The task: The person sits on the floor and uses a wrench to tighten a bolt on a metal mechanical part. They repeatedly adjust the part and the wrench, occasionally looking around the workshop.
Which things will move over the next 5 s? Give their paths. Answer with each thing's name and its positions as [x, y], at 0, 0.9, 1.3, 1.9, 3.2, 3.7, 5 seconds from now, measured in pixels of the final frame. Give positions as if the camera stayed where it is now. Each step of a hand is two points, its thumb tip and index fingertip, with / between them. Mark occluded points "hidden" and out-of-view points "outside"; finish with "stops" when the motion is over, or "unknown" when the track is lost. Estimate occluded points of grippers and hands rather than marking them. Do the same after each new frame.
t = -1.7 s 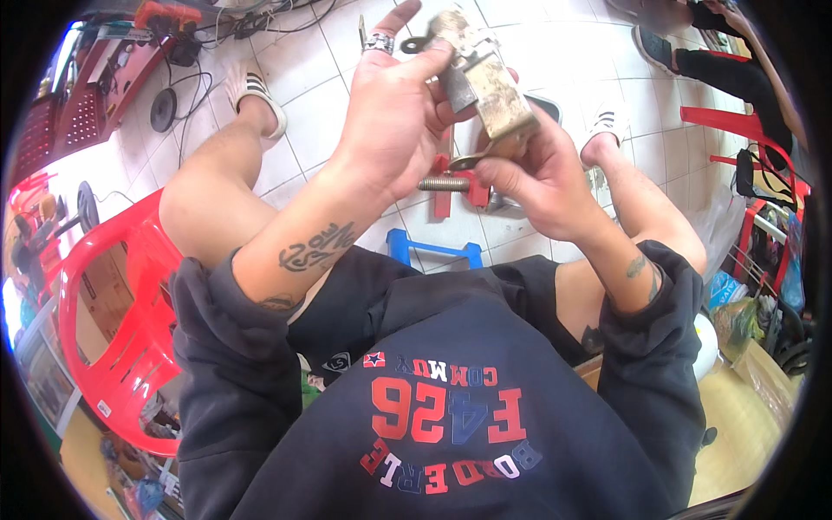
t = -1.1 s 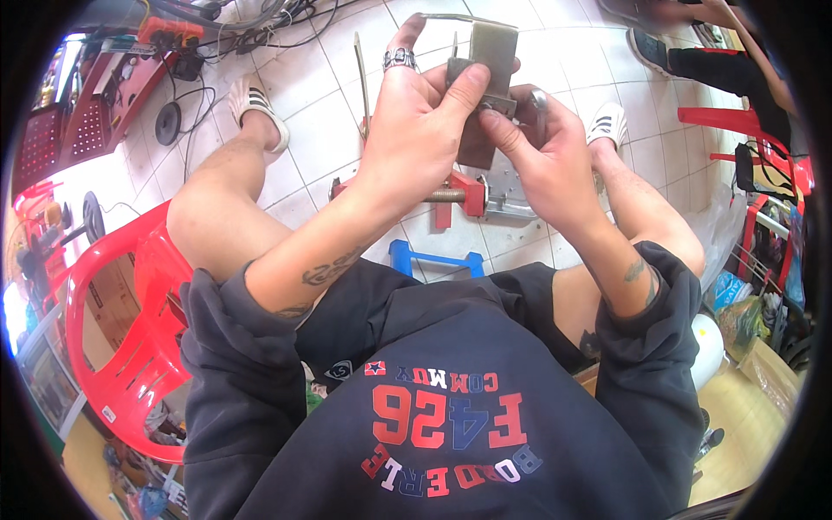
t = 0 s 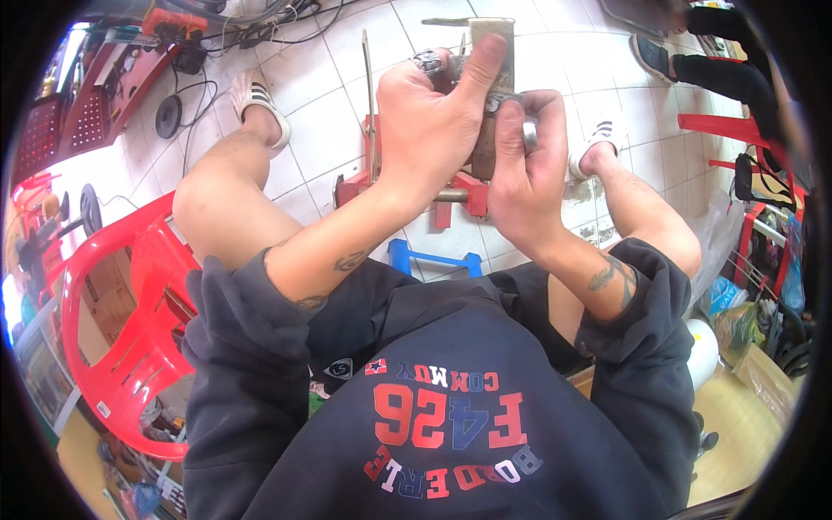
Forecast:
metal bracket assembly: [491, 99] [478, 92] [486, 100] [471, 63] [491, 97] [505, 154] [500, 90]
silver combination wrench: [529, 134] [511, 126] [520, 136] [545, 79] [511, 115] [532, 171] [572, 80]
left hand: [499, 49]/[486, 86] [488, 62]/[490, 98] [505, 83]/[501, 119] [473, 43]/[473, 92] [505, 139]/[508, 112] [508, 198]/[519, 165] [479, 74]/[480, 74]
right hand: [492, 106]/[505, 106] [465, 129]/[448, 142] [470, 134]/[455, 146] [549, 64]/[542, 83] [521, 124]/[560, 127] [541, 175]/[549, 142] [515, 91]/[519, 99]

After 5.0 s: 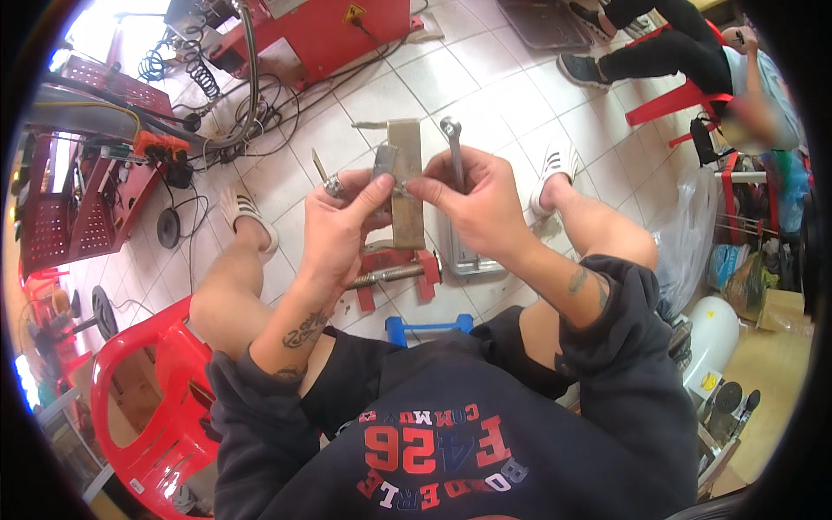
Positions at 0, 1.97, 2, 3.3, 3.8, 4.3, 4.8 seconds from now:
metal bracket assembly: [404, 186] [410, 192] [410, 193] [412, 199] [406, 195] [429, 230] [431, 233]
silver combination wrench: [456, 156] [469, 162] [468, 162] [464, 165] [454, 150] [449, 216] [453, 229]
left hand: [384, 180]/[389, 176] [405, 200]/[391, 152] [406, 202]/[391, 151] [419, 224]/[409, 152] [406, 217]/[405, 152] [417, 251]/[440, 198] [419, 258]/[444, 204]
right hand: [412, 184]/[421, 188] [420, 180]/[424, 174] [420, 181]/[424, 175] [422, 176]/[425, 177] [454, 163]/[448, 149] [453, 213]/[474, 203] [466, 226]/[489, 212]

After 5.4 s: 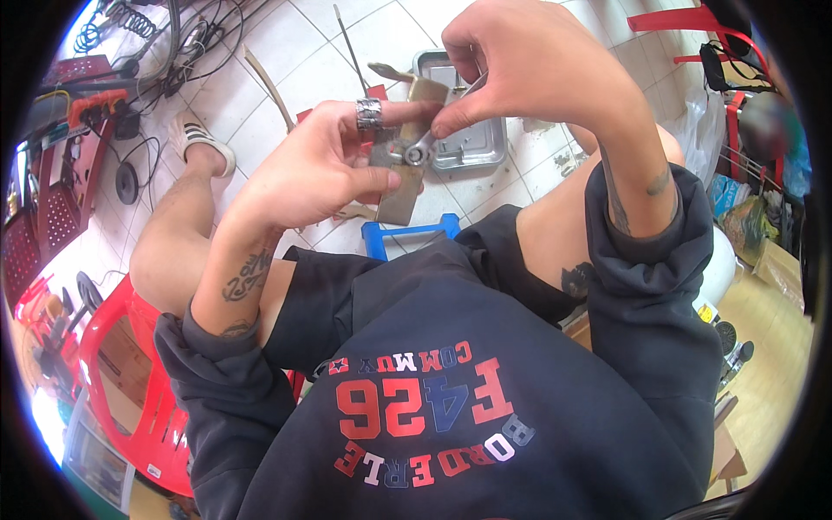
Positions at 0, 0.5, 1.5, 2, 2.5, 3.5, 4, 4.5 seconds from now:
metal bracket assembly: [410, 148] [376, 107] [329, 75] [320, 66] [306, 26] [374, 78] [327, 38] [353, 58]
silver combination wrench: [449, 114] [410, 87] [362, 82] [390, 131] [385, 93] [421, 71] [382, 42] [396, 57]
left hand: [395, 176]/[430, 109] [376, 133]/[382, 58] [337, 101]/[324, 23] [324, 94]/[303, 2] [266, 39]/outside [353, 107]/[370, 19] [348, 77]/[332, 16] [368, 78]/[370, 44]
right hand: [452, 117]/[492, 72] [423, 93]/[485, 59] [369, 93]/[383, 130] [349, 169]/[337, 175] [356, 111]/[353, 101] [435, 58]/[416, 31] [398, 48]/[398, 35] [411, 51]/[431, 45]

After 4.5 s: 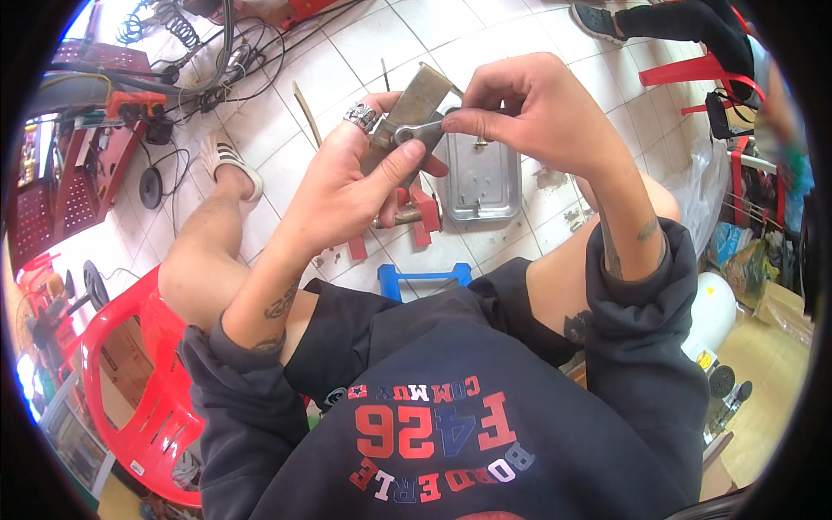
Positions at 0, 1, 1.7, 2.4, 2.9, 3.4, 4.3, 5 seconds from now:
metal bracket assembly: [407, 122] [416, 137] [313, 92] [335, 122] [344, 130] [361, 111] [390, 129] [400, 134]
silver combination wrench: [442, 126] [457, 128] [521, 67] [483, 173] [489, 171] [528, 48] [425, 92] [417, 144]
left hand: [420, 143]/[420, 110] [412, 148]/[418, 122] [345, 93]/[339, 105] [315, 107]/[351, 93] [327, 169]/[378, 95] [335, 162]/[407, 68] [375, 151]/[406, 109] [405, 172]/[405, 119]
right hand: [456, 124]/[471, 118] [441, 131]/[481, 115] [507, 70]/[510, 62] [481, 181]/[489, 175] [486, 178]/[493, 176] [512, 71]/[506, 67] [405, 125]/[399, 116] [431, 149]/[403, 128]

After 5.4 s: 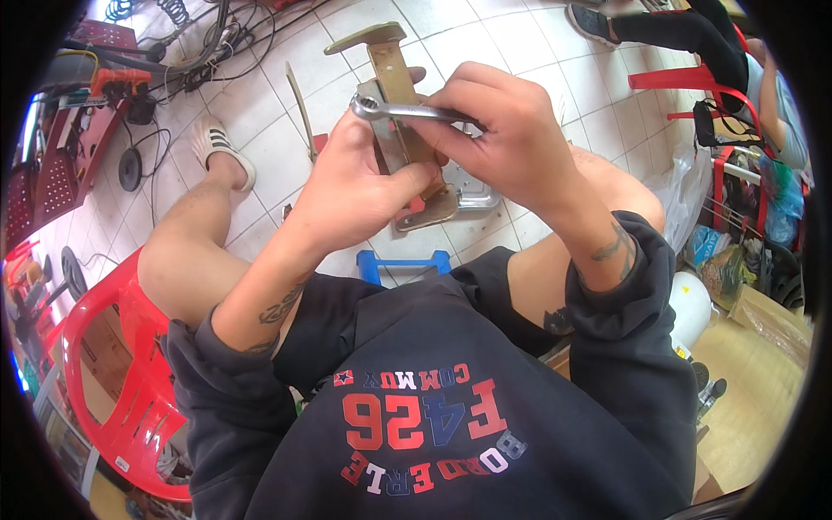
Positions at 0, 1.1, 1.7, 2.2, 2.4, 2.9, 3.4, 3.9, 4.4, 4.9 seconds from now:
metal bracket assembly: [403, 126] [389, 115] [382, 108] [396, 118] [392, 117] [404, 107] [415, 107] [411, 100] [412, 104] [420, 110]
silver combination wrench: [419, 112] [470, 72] [469, 86] [465, 54] [460, 93] [434, 105] [453, 59] [474, 66] [460, 81] [466, 74]
small steel nut: hidden [402, 110] [394, 102] [405, 115] [402, 111] [411, 107] [419, 103] [427, 99] [427, 100] [432, 106]
left hand: [426, 167]/[424, 92] [409, 165]/[405, 96] [404, 154]/[404, 87] [410, 162]/[402, 86] [408, 168]/[402, 99] [422, 175]/[387, 73] [436, 168]/[388, 31] [445, 177]/[380, 33] [443, 178]/[386, 32] [447, 185]/[395, 39]
right hand: [428, 121]/[426, 99] [472, 81]/[411, 105] [430, 109]/[415, 103] [436, 93]/[416, 82] [421, 130]/[410, 107] [428, 123]/[437, 107] [450, 81]/[431, 108] [436, 112]/[418, 88] [436, 114]/[433, 97] [437, 120]/[438, 98]

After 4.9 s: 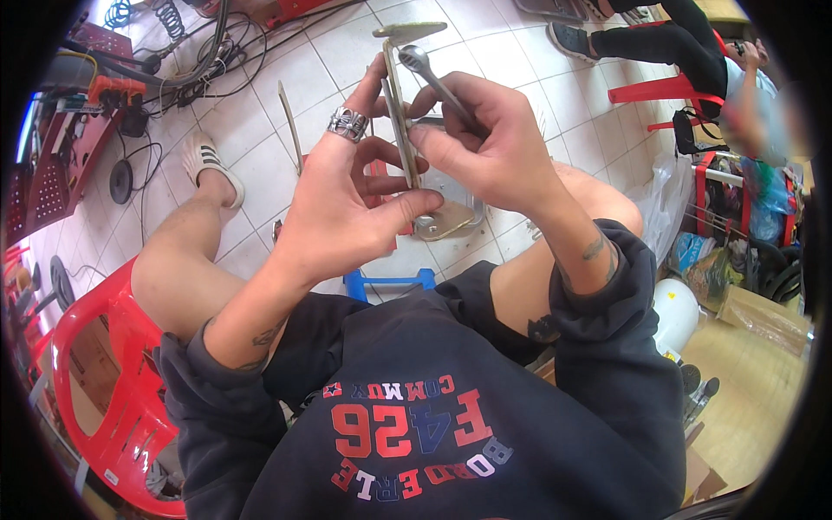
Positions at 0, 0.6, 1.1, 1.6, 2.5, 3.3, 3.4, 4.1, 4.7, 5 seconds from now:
metal bracket assembly: [403, 127] [393, 136] [388, 124] [383, 129] [360, 149] [378, 120] [378, 122] [372, 130] [369, 131] [399, 136]
silver combination wrench: [445, 94] [439, 127] [418, 113] [423, 105] [459, 73] [415, 133] [415, 135] [402, 143] [402, 142] [446, 142]
left hand: [428, 195]/[381, 62] [425, 203]/[375, 72] [416, 177]/[377, 82] [402, 144]/[374, 83] [371, 151]/[383, 114] [381, 146]/[365, 71] [381, 148]/[368, 71] [372, 121]/[362, 79] [376, 133]/[370, 89] [407, 141]/[408, 95]
right hand: [418, 136]/[419, 117] [420, 146]/[419, 127] [403, 123]/[409, 128] [414, 119]/[416, 121] [457, 88]/[448, 71] [435, 132]/[441, 142] [434, 133]/[440, 141] [407, 138]/[422, 164] [413, 144]/[441, 151] [440, 162]/[477, 146]

